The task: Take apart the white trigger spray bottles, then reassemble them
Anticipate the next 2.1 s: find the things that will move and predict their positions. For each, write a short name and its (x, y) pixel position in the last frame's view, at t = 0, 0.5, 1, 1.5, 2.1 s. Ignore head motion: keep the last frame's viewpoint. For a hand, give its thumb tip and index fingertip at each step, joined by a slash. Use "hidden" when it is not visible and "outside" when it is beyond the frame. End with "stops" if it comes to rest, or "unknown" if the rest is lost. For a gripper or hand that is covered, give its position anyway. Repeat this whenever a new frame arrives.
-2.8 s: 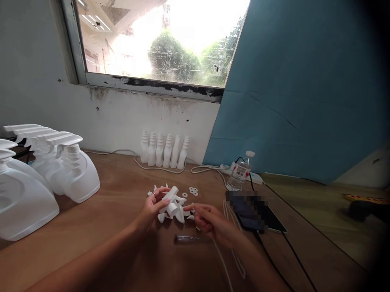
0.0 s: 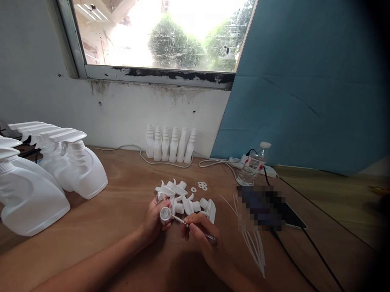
white trigger spray head: (165, 210) (165, 211) (166, 213) (155, 189) (163, 201)
clear-handled screwdriver: (195, 230) (196, 224) (193, 223) (216, 203) (216, 202)
small white gasket ring: hidden hidden (166, 215) (201, 184) (202, 184)
left hand: (171, 200)/(165, 201) (172, 201)/(166, 202) (175, 204)/(169, 206) (163, 191)/(160, 186) (167, 208)/(170, 200)
right hand: (192, 225)/(187, 228) (195, 220)/(189, 223) (192, 216)/(186, 222) (210, 199)/(205, 197) (210, 199)/(205, 196)

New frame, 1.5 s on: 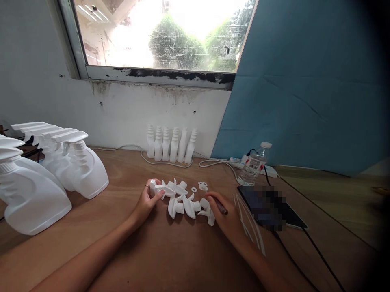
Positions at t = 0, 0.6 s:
white trigger spray head: (156, 189) (164, 201)
left hand: (164, 191)/(161, 186) (167, 208)/(171, 200)

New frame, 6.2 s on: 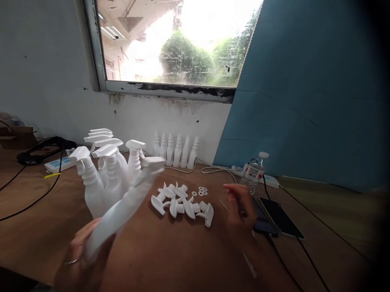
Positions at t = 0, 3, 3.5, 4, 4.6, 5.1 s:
clear-handled screwdriver: (239, 207) hidden hidden hidden (231, 185) (192, 221)
white trigger spray head: hidden hidden (184, 229) (172, 228) (162, 217) (158, 215)

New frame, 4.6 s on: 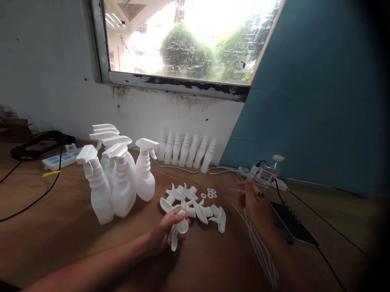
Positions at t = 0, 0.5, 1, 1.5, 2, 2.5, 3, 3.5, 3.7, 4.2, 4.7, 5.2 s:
clear-handled screwdriver: (251, 192) (213, 232) (201, 246) (201, 253) (202, 255) (206, 252) (210, 240) (209, 237) (208, 236) (204, 229) (204, 231) (210, 234)
white trigger spray head: (179, 226) (174, 222) (177, 220) (181, 225) (178, 224) (177, 226) (178, 227) (177, 226) (177, 225) (176, 224) (178, 229) (181, 234)
left hand: (185, 216)/(185, 221) (180, 210)/(177, 216) (178, 207)/(175, 215) (181, 211)/(178, 217) (180, 210)/(176, 218) (180, 213)/(176, 223) (183, 215)/(178, 224) (182, 215)/(177, 223) (181, 214)/(177, 222) (181, 214)/(180, 222) (184, 217)/(181, 227) (186, 219)/(181, 225)
right hand: (243, 181)/(236, 186) (207, 225)/(203, 223) (194, 236)/(192, 239) (193, 244)/(198, 260) (195, 243)/(191, 252) (198, 238)/(198, 252) (203, 227)/(204, 242) (204, 224)/(202, 236) (203, 224)/(202, 235) (202, 219)/(203, 231) (197, 222)/(201, 233) (203, 224)/(207, 235)

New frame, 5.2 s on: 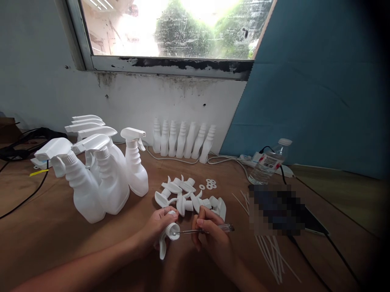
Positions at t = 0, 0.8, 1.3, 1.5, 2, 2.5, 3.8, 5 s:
clear-handled screwdriver: (206, 230) (209, 209) (238, 193) (239, 193) (243, 185) hidden (228, 153) hidden
white trigger spray head: (171, 233) (169, 229) (179, 221) (180, 227) (179, 224) (177, 223) stops
small white gasket ring: (175, 232) (205, 191) (218, 173) (219, 167) (219, 167) (219, 167) hidden hidden
white plastic bottle body: (138, 174) (138, 174) (138, 174) (138, 174) (138, 174) (138, 174) (154, 173) (218, 159)
white trigger spray head: (133, 134) (133, 134) (133, 134) (133, 134) (133, 134) (133, 134) (148, 121) (298, 111)
left hand: (179, 213)/(175, 220) (177, 210)/(175, 218) (178, 232)/(184, 223) (173, 234)/(185, 235) (181, 242)/(187, 231) (179, 235)/(187, 223) (148, 121)/(162, 109) (212, 190)/(213, 147)
right hand: (198, 219)/(203, 230) (209, 201)/(209, 209) (228, 186)/(223, 186) (232, 185)/(227, 186) (234, 177)/(231, 177) (227, 169)/(225, 170) (209, 145)/(207, 152) (270, 128)/(261, 121)

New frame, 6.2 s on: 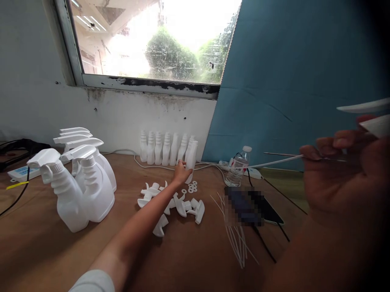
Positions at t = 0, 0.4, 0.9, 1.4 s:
clear-handled screwdriver: hidden (313, 159) (195, 161) (196, 158)
white plastic bottle body: (190, 161) (189, 162) (181, 172) (181, 172)
white trigger spray head: hidden (299, 113) (171, 149) (172, 147)
thin white dip tube: hidden (261, 165) (193, 187) (200, 196)
left hand: (191, 171)/(186, 164) (191, 163)/(184, 158) (179, 150)/(178, 143) (179, 148)/(178, 142)

